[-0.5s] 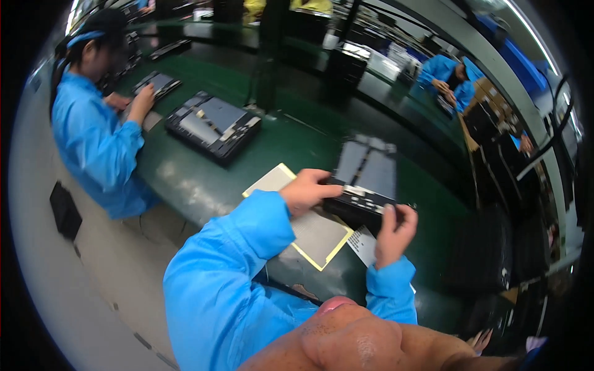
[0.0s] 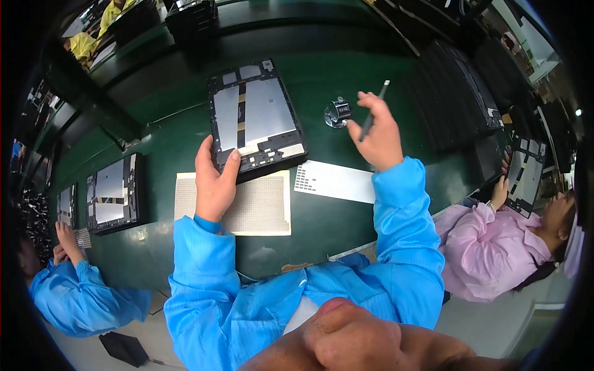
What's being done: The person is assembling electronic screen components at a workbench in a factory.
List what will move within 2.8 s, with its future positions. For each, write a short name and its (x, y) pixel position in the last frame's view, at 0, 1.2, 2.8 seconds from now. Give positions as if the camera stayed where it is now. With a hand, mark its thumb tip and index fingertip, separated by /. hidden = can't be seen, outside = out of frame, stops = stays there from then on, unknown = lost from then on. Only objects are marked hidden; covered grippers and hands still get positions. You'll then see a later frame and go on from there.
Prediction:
stack of tablet screen assemblies: (255, 120) hidden (243, 127)
black tweezers: (373, 112) (350, 116) (263, 161)
right hand: (356, 119)/(364, 102) (334, 127)/(339, 105) (476, 190)/(470, 179)

